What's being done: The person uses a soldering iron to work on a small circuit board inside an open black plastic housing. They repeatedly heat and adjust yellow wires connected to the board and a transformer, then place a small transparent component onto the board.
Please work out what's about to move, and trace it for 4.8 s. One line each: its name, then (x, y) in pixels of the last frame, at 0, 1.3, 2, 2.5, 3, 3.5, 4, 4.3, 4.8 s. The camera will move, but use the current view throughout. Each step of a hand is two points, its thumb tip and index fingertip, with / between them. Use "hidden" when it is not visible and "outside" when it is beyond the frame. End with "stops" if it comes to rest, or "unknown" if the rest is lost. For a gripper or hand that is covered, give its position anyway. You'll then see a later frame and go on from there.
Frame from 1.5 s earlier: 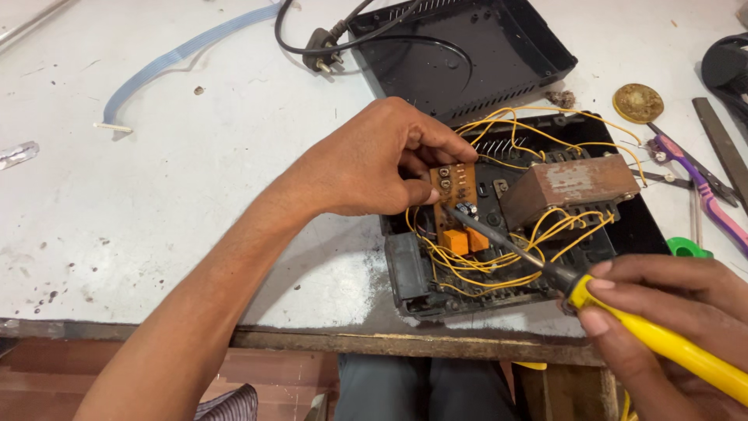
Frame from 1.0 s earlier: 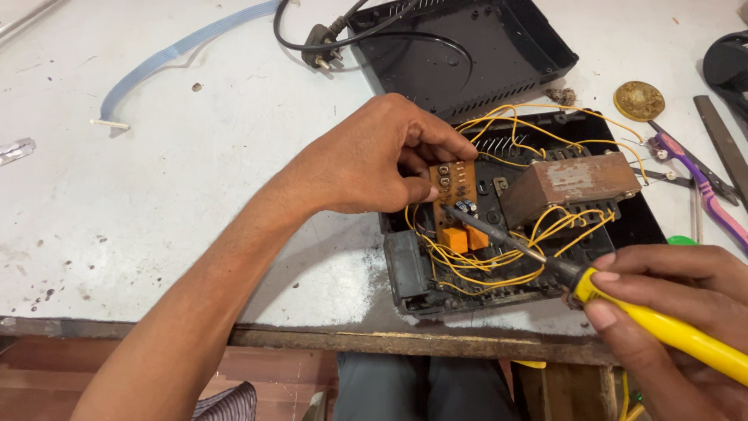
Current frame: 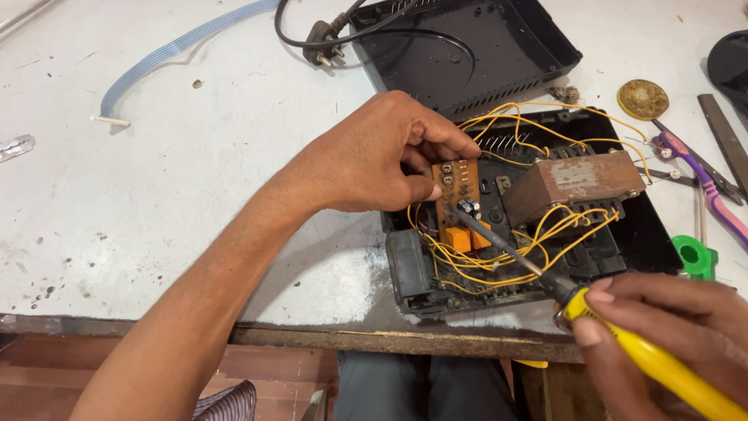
yellow-handled soldering iron: (569, 298) (547, 308) (549, 313) (568, 318) (670, 356) (678, 358) (700, 372) (710, 378) (746, 381)
left hand: (431, 185)/(476, 153) (429, 183)/(474, 153) (431, 187)/(473, 152) (433, 186)/(476, 152) (444, 191)/(482, 167) (461, 195)/(483, 178) (463, 181)/(481, 167) (472, 173)/(481, 161) (485, 166)/(476, 160)
right hand: (581, 314)/(604, 294) (546, 326)/(568, 307) (555, 331)/(572, 316) (582, 341)/(603, 324) (705, 350)/(674, 348) (712, 345)/(674, 350) (717, 368)/(700, 363) outside/(698, 356) outside/(738, 366)

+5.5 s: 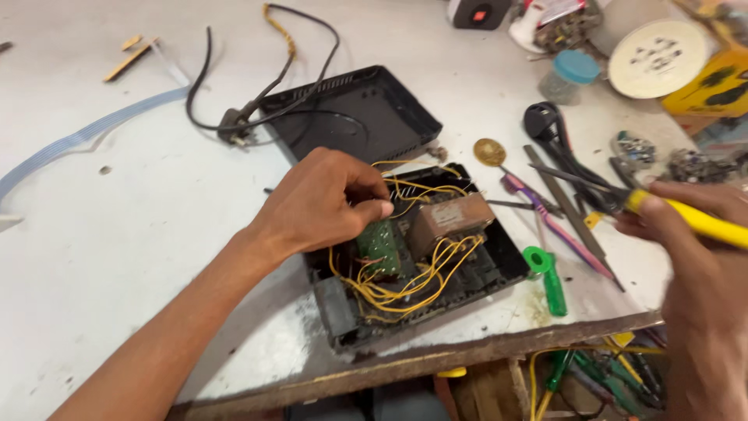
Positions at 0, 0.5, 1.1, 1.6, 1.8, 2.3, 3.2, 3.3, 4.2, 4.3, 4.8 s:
yellow-handled soldering iron: (633, 200) (568, 158) (568, 154) (548, 369) (512, 355) (490, 344) (473, 344) stops
left hand: (385, 209)/(382, 203) (386, 209)/(386, 205) (387, 209)/(391, 208) (373, 210)/(381, 212) (375, 211)/(377, 218) stops
right hand: (648, 208)/(654, 193) (561, 154)/(568, 149) (565, 144)/(573, 138) (500, 342)/(514, 327) (504, 354)/(520, 342) (491, 355)/(506, 347) (470, 366)/(486, 356) (472, 367)/(489, 356) (468, 367)/(483, 351) stops

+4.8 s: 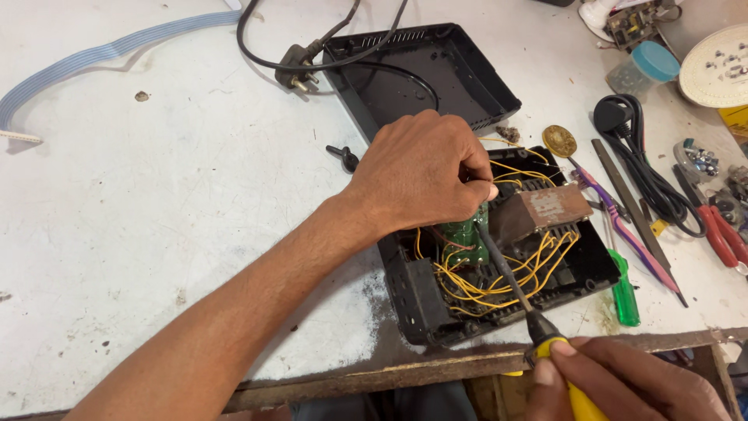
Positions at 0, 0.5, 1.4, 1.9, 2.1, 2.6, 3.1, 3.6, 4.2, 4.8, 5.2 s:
right hand: (543, 363)/(562, 349) (542, 349)/(564, 339) (552, 361)/(574, 348) (535, 370)/(547, 359) (532, 368)/(543, 358) (532, 367)/(547, 355) (535, 372)/(548, 357) (538, 380)/(549, 362) (539, 371)/(556, 358) (541, 364)/(558, 352) (541, 364)/(558, 353)

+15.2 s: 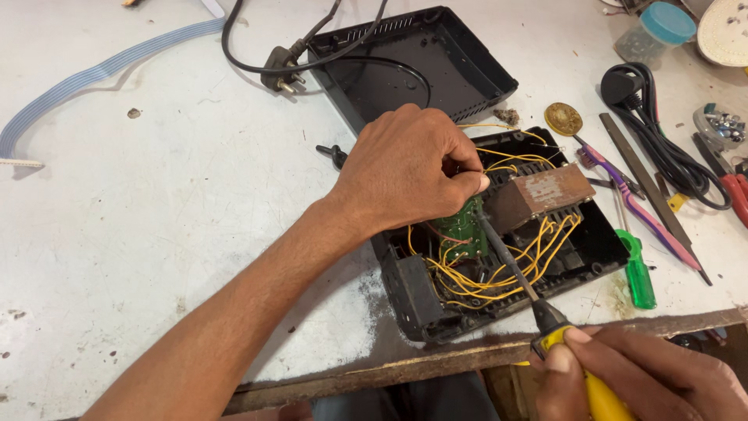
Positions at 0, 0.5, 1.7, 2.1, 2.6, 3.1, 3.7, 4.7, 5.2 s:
yellow-handled soldering iron: (553, 326) (553, 328) (549, 330) (544, 334) (545, 327) (541, 330) (529, 333) (529, 335) (522, 334)
right hand: (556, 350)/(575, 335) (558, 354)/(576, 336) (552, 354)/(574, 343) (549, 353)/(569, 348) (546, 348)/(566, 344) (543, 353)/(563, 346) (529, 354)/(547, 342) (529, 352)/(548, 345) (516, 354)/(533, 349)

